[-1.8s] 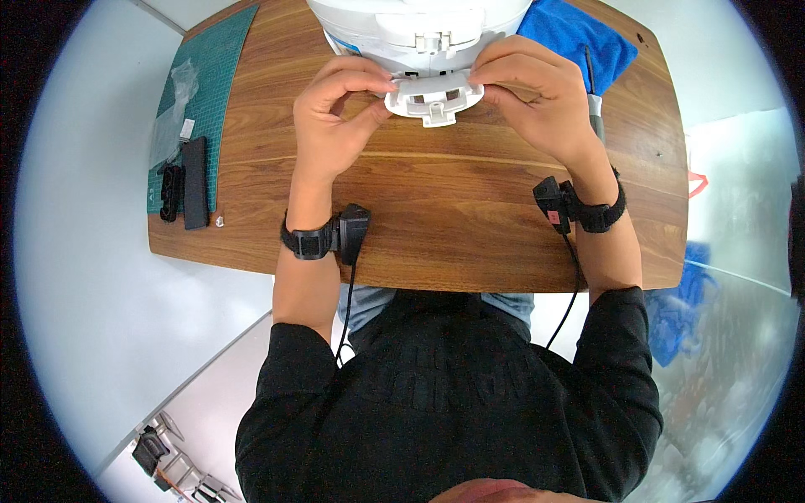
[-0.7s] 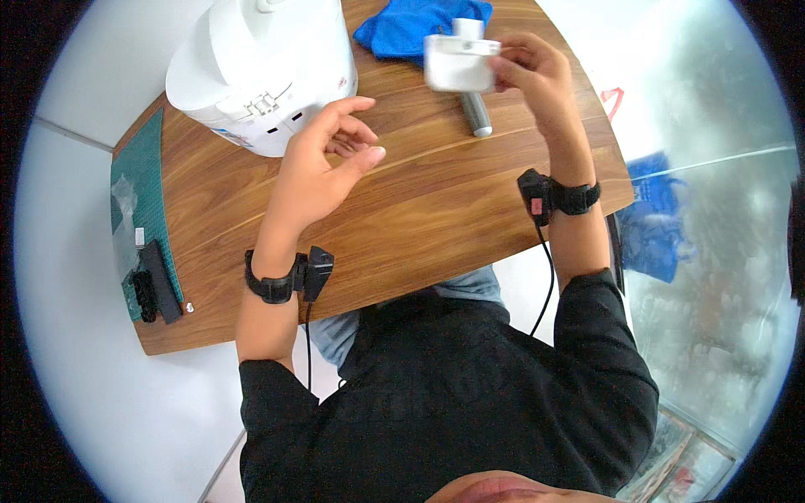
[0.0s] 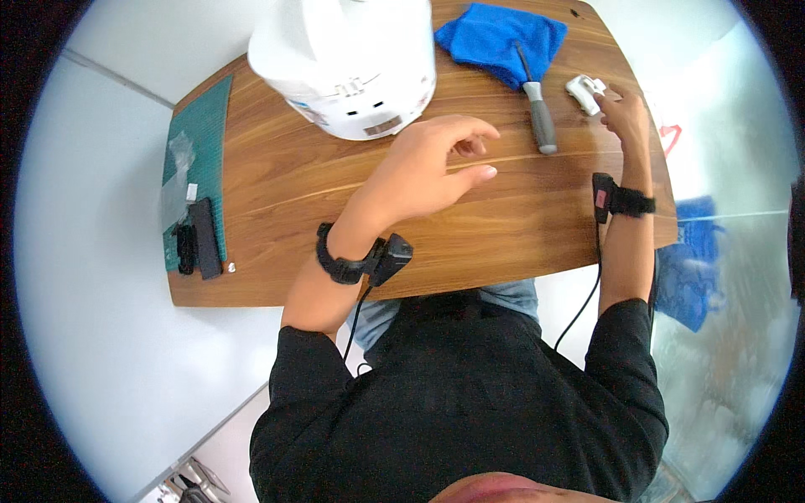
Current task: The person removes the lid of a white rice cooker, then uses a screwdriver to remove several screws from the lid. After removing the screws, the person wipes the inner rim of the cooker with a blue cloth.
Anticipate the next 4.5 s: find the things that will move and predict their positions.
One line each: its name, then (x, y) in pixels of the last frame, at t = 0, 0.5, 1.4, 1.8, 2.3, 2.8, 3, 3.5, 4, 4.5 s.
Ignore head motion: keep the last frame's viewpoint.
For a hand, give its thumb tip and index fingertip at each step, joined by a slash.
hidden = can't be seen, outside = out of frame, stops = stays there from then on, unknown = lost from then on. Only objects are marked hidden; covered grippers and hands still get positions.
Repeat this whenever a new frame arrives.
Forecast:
white oval cooker lid: (333, 33) (333, 33) (339, 41) (338, 47) (335, 51) (336, 41) (334, 41) (336, 39) (335, 48) (335, 54)
left hand: (489, 171)/(494, 135) (308, 90)/(245, 57) (255, 60)/(248, 56) (308, 80)/(266, 41) (324, 107)/(262, 36) (320, 103)/(250, 44) (317, 101)/(239, 49) (300, 99)/(238, 54) (295, 100)/(240, 60) (291, 100)/(241, 58)
right hand: (594, 93)/(606, 87) (413, 40)/outside (387, 75)/outside (397, 68)/outside (399, 71)/outside (398, 54)/outside (399, 56)/outside (398, 59)/outside (399, 57)/outside (406, 55)/outside

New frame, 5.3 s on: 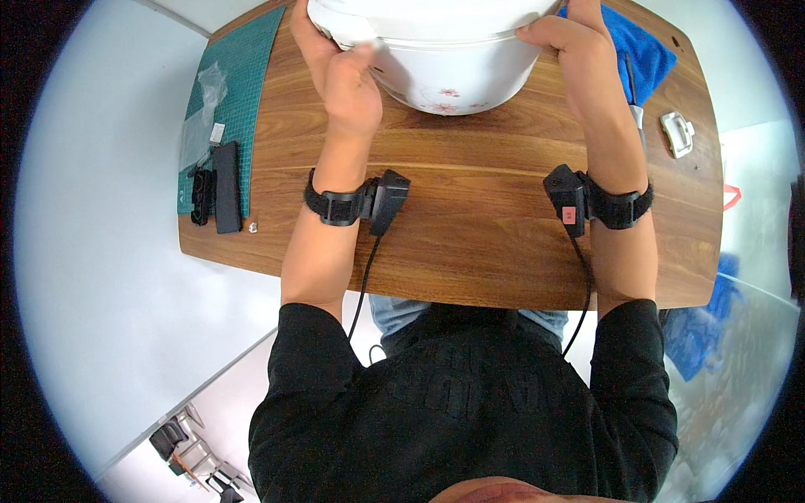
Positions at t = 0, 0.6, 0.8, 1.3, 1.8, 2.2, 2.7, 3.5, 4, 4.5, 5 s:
white rice cooker body: (443, 57) (449, 59) (450, 59) (450, 53) (445, 46) (453, 51) (450, 52) (444, 55) (433, 66) (427, 75) (428, 74)
white oval cooker lid: (430, 9) (437, 10) (436, 11) (438, 1) outside outside outside (430, 1) (418, 7) stops
left hand: (352, 46)/outside (351, 39)/outside (350, 41)/outside (342, 36)/outside (333, 31)/outside (364, 48)/outside (353, 41)/outside (329, 33)/outside (370, 63)/outside (350, 73)/outside (364, 73)/outside
right hand: (527, 25)/outside (537, 31)/outside (532, 26)/outside (519, 35)/outside (526, 31)/outside (526, 38)/outside (554, 21)/outside (547, 34)/outside (508, 45)/outside (495, 55)/outside (499, 57)/outside

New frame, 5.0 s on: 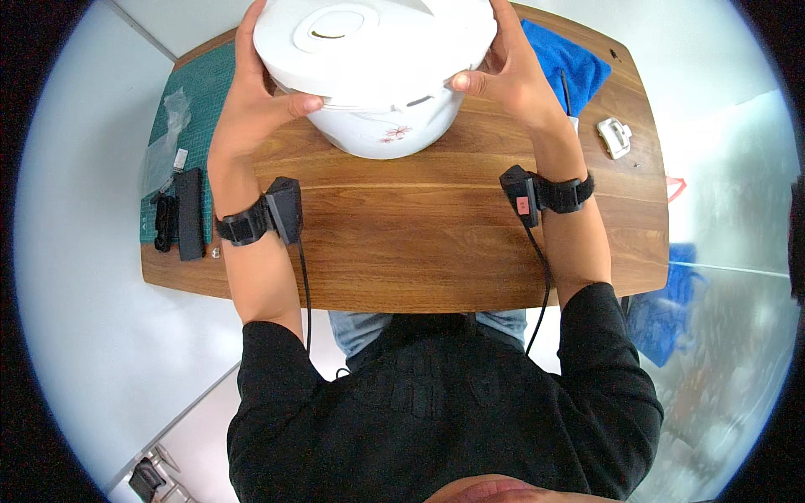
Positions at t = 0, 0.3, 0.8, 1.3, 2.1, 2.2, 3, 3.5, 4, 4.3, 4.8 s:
white rice cooker body: (382, 98) (361, 86) (361, 86) (361, 86) (361, 86) (361, 86) (361, 86) (361, 86) (409, 33) (433, 46) (463, 61)
white oval cooker lid: (374, 43) (377, 41) (384, 27) (156, 113) (242, 147) (244, 144) (268, 139) (256, 144) stops
left hand: (326, 99)/(264, 2) (330, 105)/(273, 2) (317, 107)/outside (85, 257)/(98, 119) (222, 185)/(199, 143) (224, 184)/(203, 142) (230, 182)/(224, 135) (272, 142)/(255, 72) (394, 95)/(360, 25) (413, 112)/(376, 48) (410, 119)/(380, 54)
right hand: (443, 82)/outside (453, 75)/outside (468, 85)/outside (271, 58)/outside (278, 150)/(278, 108) (277, 148)/(280, 105) (308, 149)/(303, 98) (359, 172)/(336, 133) (448, 99)/(446, 37) (479, 111)/(481, 63) (566, 118)/(587, 65)

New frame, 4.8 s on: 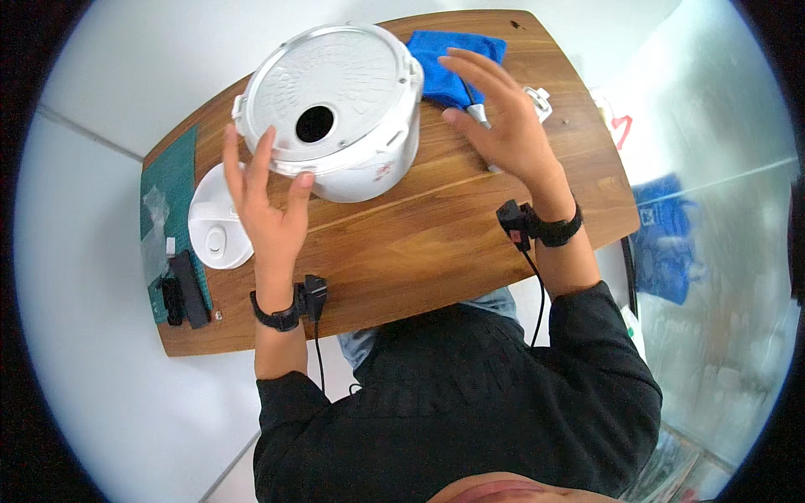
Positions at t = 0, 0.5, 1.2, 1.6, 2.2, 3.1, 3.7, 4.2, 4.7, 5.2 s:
gray-handled screwdriver: (478, 116) (477, 115) (423, 37) (302, 76) (331, 30) (340, 29) (332, 25) (340, 31) (329, 36) (322, 34)
left hand: (313, 171)/(277, 131) (331, 167)/(321, 142) (318, 153)/(271, 110) (236, 136)/(233, 122) (347, 112)/(330, 102) (351, 116)/(350, 101) (350, 99)/(358, 92) (356, 110)/(361, 97) (358, 104)/(360, 95) (354, 100)/(361, 95)
right hand: (446, 115)/(441, 62) (474, 146)/(487, 104) (476, 69)/(472, 39) (343, 34)/(346, 17) outside (315, 29)/(297, 17) (292, 49)/(326, 27) (304, 57)/(299, 31) (308, 54)/(291, 33) (302, 47)/(291, 15)

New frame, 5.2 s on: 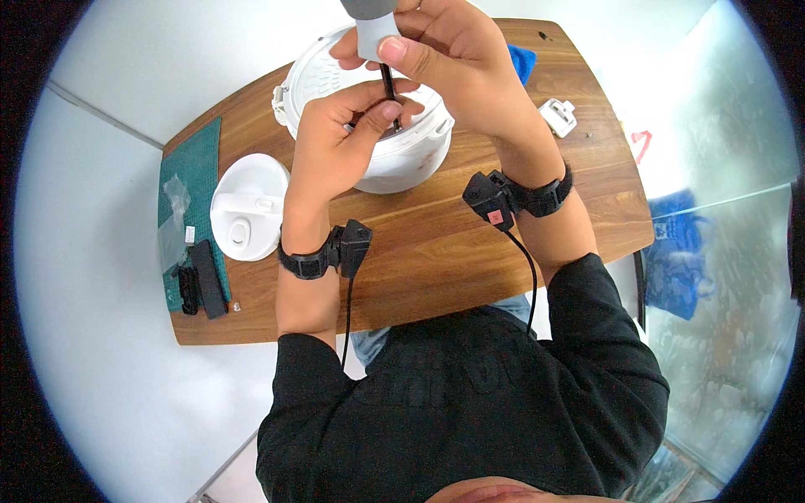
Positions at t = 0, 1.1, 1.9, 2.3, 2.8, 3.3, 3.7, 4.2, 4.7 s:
gray-handled screwdriver: (376, 35) (400, 21) (402, 14) (419, 14) (435, 7) (452, 20) (581, 56) (624, 110) (606, 113)
small metal screw: (398, 131) (394, 130) (397, 129) (399, 127) (400, 124) (399, 118) (484, 132) (556, 148) (565, 148)
left hand: (400, 103)/(406, 98) (406, 103)/(412, 95) (412, 105)/(408, 96) (410, 113)/(401, 103) (402, 128)/(413, 90) (405, 123)/(409, 93) (486, 133)/(500, 108) (556, 147)/(553, 144) (565, 149)/(564, 142)
right hand: (367, 46)/(349, 12) (392, 27)/outside (385, 23)/(376, 4) (372, 37)/(379, 5) (399, 20)/outside (455, 11)/outside (600, 45)/(599, 15) (634, 104)/(634, 103) (614, 103)/(616, 108)

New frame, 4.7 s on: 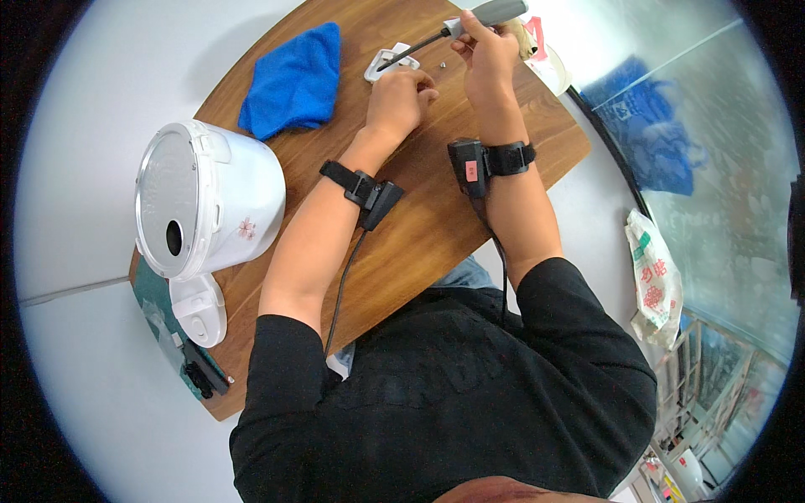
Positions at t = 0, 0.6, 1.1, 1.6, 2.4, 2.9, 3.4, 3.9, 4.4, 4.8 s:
gray-handled screwdriver: (458, 26) (427, 31) (197, 112) (181, 123) (180, 125) (137, 178) (146, 161) (163, 164) (164, 165) (158, 173)
left hand: (432, 93)/(428, 85) (359, 198)/(355, 177) (189, 266)/(162, 246) (243, 228)/(208, 221) (243, 211)/(216, 192) (191, 188)/(193, 166) (192, 170)/(201, 158) stops
right hand: (458, 10)/(470, 13) (440, 12)/(433, 17) (185, 90)/(189, 80) (164, 109)/(169, 67) (154, 116)/(166, 46) (103, 216)/(82, 163) (103, 203)/(96, 155) (118, 201)/(110, 136) (124, 190)/(104, 136) (109, 215)/(89, 156)

